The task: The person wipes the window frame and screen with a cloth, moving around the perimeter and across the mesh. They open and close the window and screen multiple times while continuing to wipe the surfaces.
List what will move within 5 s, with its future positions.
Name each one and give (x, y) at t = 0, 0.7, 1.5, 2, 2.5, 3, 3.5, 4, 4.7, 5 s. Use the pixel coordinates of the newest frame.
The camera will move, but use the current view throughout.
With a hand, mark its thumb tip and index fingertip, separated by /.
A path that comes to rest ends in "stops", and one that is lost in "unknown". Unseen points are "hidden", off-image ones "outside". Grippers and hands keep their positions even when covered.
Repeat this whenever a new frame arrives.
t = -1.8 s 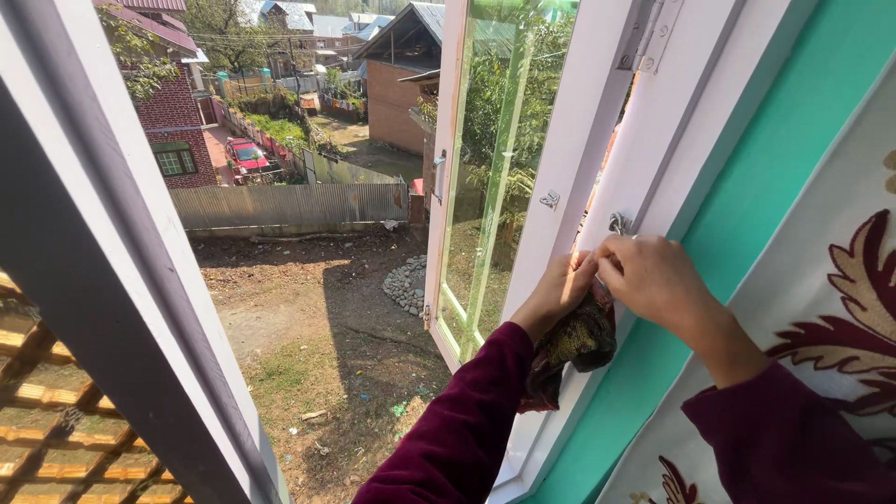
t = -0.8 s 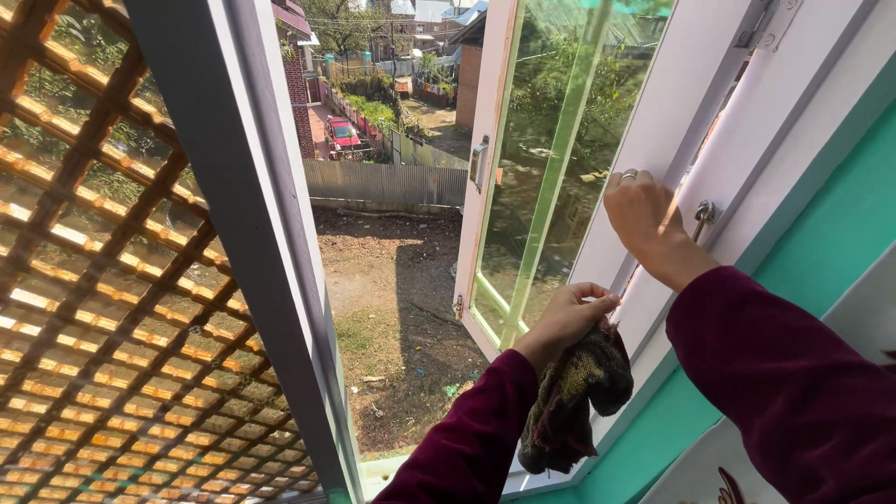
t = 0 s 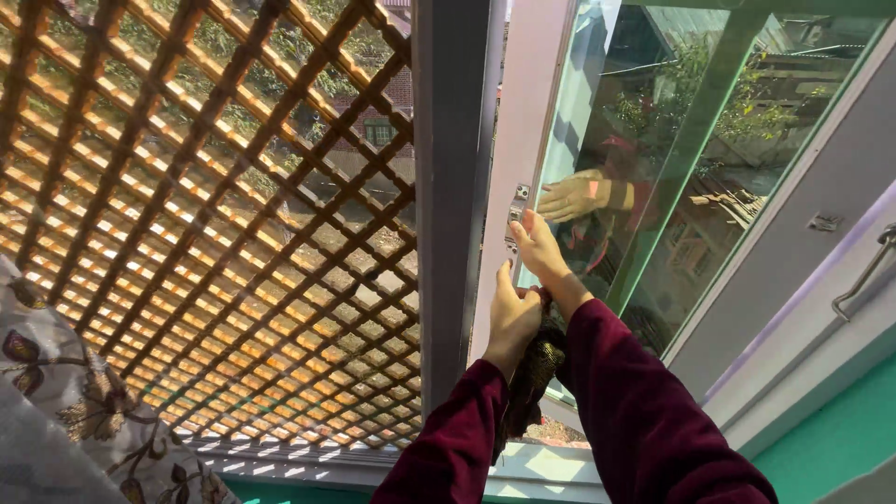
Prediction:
dark patterned cloth: (529, 375) (518, 389) (514, 381) (522, 363) (522, 361) outside outside outside (568, 157) (501, 393)
white-framed glass window sash: (672, 210) (672, 241) (677, 223) (697, 172) (718, 105) (605, 299) stops
left hand: (536, 293)/(512, 263) (518, 310)/(506, 294) (513, 317)/(501, 289) (525, 286)/(508, 284) (537, 288)/(515, 284) outside outside outside (593, 22)/(565, 8) (517, 301)/(511, 299)
right hand: (513, 221)/(521, 206) (519, 281)/(514, 285) (513, 260)/(503, 278) (514, 269)/(518, 288) outside outside outside outside outside (514, 278)/(516, 273)

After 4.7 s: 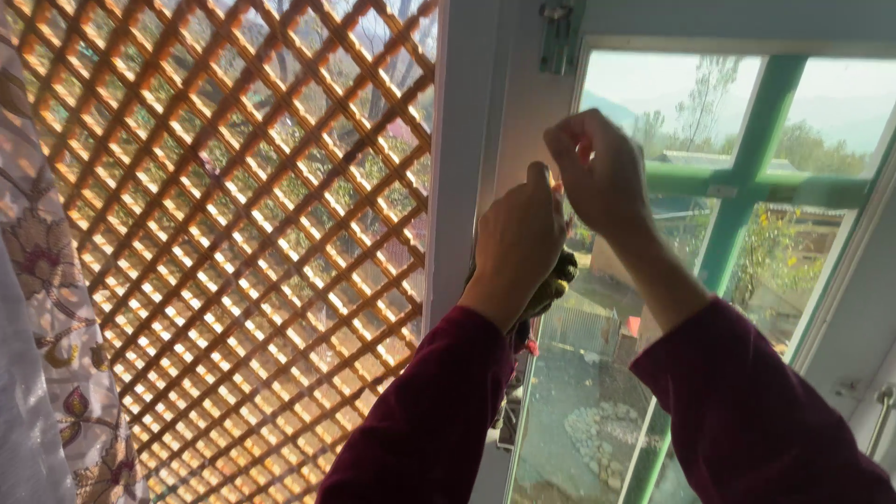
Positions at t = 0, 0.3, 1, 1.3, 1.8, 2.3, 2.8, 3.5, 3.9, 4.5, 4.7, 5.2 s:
dark patterned cloth: (546, 291) outside outside outside outside outside outside hidden hidden hidden hidden outside
left hand: (560, 194)/(541, 183) (504, 422)/(499, 419) outside outside outside outside outside unknown
right hand: (549, 134)/(560, 137) (501, 397)/(505, 393) outside outside outside outside outside unknown

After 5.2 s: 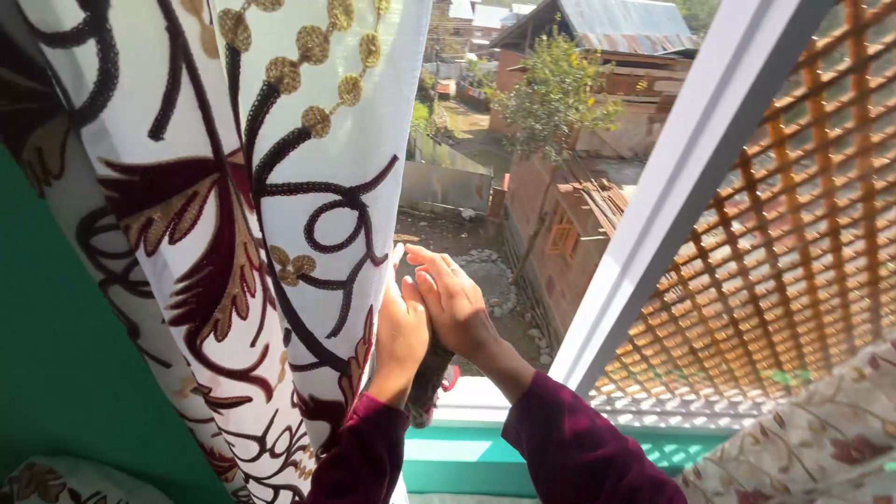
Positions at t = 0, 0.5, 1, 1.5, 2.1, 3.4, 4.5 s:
dark patterned cloth: (431, 385) (392, 275) (386, 274) (389, 277) (381, 282) (560, 302) (560, 307)
white-framed glass window sash: hidden (371, 144) (371, 144) (386, 160) (380, 163) (501, 156) (505, 166)
left hand: (407, 280)/(396, 248) (378, 198)/(381, 174) (390, 203)/(397, 168) (391, 212)/(402, 191) (393, 217)/(404, 209) (573, 242)/(571, 226) (560, 254)/(561, 224)
right hand: (421, 276)/(414, 248) (399, 131)/(388, 145) (432, 149)/(427, 166) (428, 111)/(424, 134) (427, 121)/(420, 131) (583, 213)/(583, 225) (567, 218)/(563, 226)

